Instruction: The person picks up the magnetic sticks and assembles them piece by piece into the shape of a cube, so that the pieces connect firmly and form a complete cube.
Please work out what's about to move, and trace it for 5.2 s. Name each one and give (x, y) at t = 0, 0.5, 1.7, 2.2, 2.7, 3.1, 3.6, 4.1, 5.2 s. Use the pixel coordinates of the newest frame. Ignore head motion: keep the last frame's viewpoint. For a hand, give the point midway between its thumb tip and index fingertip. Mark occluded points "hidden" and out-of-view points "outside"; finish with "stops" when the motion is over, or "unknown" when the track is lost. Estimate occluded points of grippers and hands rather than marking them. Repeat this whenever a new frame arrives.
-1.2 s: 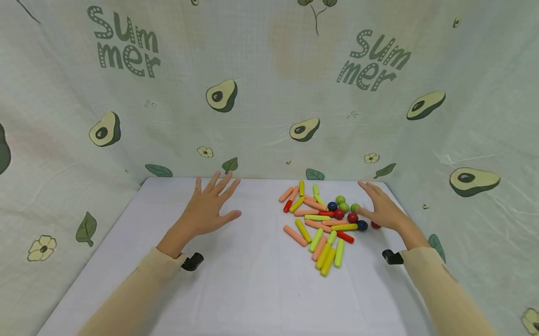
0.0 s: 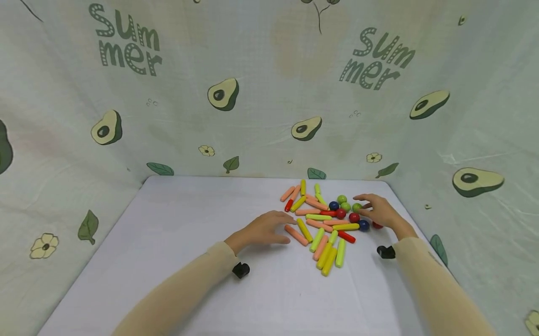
peach magnetic stick: (296, 235) (297, 237) (283, 236) (277, 234) (273, 233) (271, 232) (270, 232) (269, 232) (267, 241)
green magnetic ball: (357, 207) (357, 208) (357, 204) (333, 208) (308, 219) (295, 227) (287, 232) (286, 229) (281, 227)
left hand: (296, 236) (299, 243) (285, 240) (279, 238) (274, 237) stops
right hand: (360, 207) (359, 210) (359, 206) (335, 211) (307, 222) (294, 230) (287, 235) (286, 232) (283, 230)

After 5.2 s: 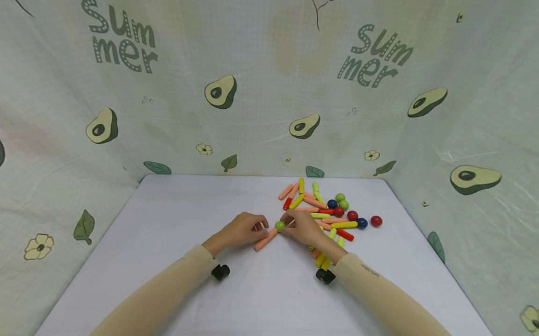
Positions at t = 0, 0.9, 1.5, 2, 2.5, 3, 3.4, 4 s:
green magnetic ball: (280, 226) (273, 228) stops
peach magnetic stick: (322, 224) (322, 224) (320, 224) (318, 224) (317, 223) (300, 223) (290, 228) (286, 229)
right hand: (281, 229) (275, 232) (308, 221) (321, 229) (319, 226) (302, 226) (292, 231) (289, 231)

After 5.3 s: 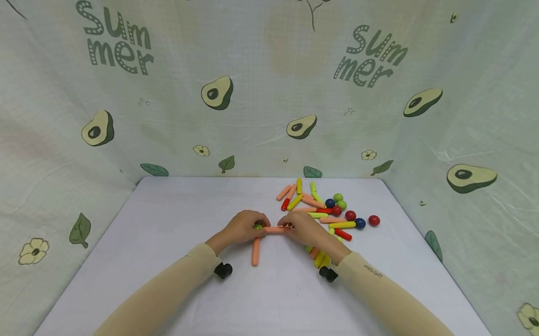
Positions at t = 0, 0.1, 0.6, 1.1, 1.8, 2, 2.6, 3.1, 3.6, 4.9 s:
peach magnetic stick: (255, 251) (255, 251) (254, 251) (254, 251) (252, 251) (252, 251) (252, 251) (251, 251) (251, 252) (259, 268)
green magnetic ball: (258, 228) (258, 227) (256, 227) (255, 228) (255, 228) (255, 228) (254, 228) (253, 228) (250, 228) (243, 252)
peach magnetic stick: (276, 230) (276, 230) (276, 230) (275, 229) (274, 230) (274, 230) (274, 230) (272, 229) (270, 230) (258, 237)
red magnetic ball: (374, 220) (374, 220) (374, 220) (374, 220) (356, 213) (340, 212) (302, 224) (290, 228) (288, 228) (270, 224)
right hand: (281, 231) (286, 229) (344, 216) (373, 220) (357, 215) (340, 216) (302, 226) (289, 231) (288, 230) (273, 226)

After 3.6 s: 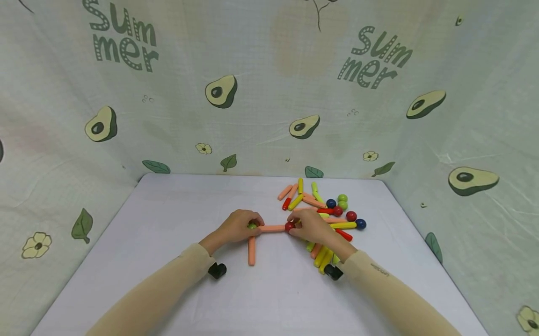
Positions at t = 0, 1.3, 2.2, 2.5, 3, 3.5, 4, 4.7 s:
peach magnetic stick: (252, 251) (260, 266) stops
green magnetic ball: (252, 227) (244, 250) (242, 260) (240, 261) stops
peach magnetic stick: (271, 229) (260, 236) (253, 240) (251, 242) stops
red magnetic ball: (290, 227) (272, 223) (262, 225) (259, 225) (255, 225) stops
yellow magnetic stick: hidden hidden hidden (303, 229) (296, 228) (282, 227) (274, 228) (271, 227)
right hand: (289, 229) (275, 226) (285, 224) (299, 226) (296, 229) (282, 228) (273, 229) (271, 228)

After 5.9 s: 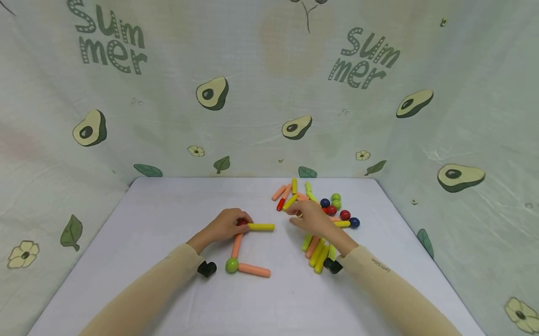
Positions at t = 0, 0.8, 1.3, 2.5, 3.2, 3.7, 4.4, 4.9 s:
peach magnetic stick: (237, 245) (236, 245) (235, 245) (236, 245) (235, 246) (236, 244) (236, 236) (237, 231)
dark blue magnetic ball: (355, 222) (354, 221) (355, 222) (303, 219) (277, 225) stops
left hand: (251, 229) (249, 228) (248, 228) (249, 228) (248, 228) (249, 224) (257, 261) (256, 270)
right hand: (290, 219) (353, 225) (351, 228) (300, 221) (274, 228) stops

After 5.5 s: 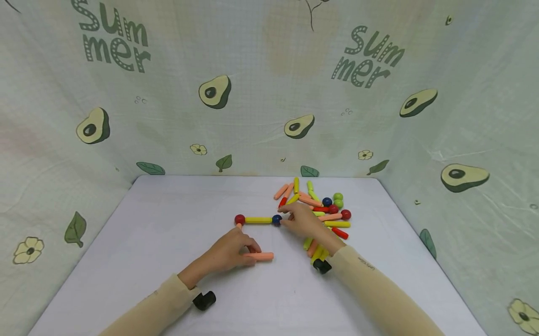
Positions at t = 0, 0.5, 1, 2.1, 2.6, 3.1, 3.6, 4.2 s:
red magnetic ball: (346, 215) (347, 215) (347, 215) (343, 213) (304, 239) (286, 252) stops
right hand: (281, 219) (341, 213) (343, 219) (335, 218) (301, 243) (284, 255) (277, 258) (279, 258)

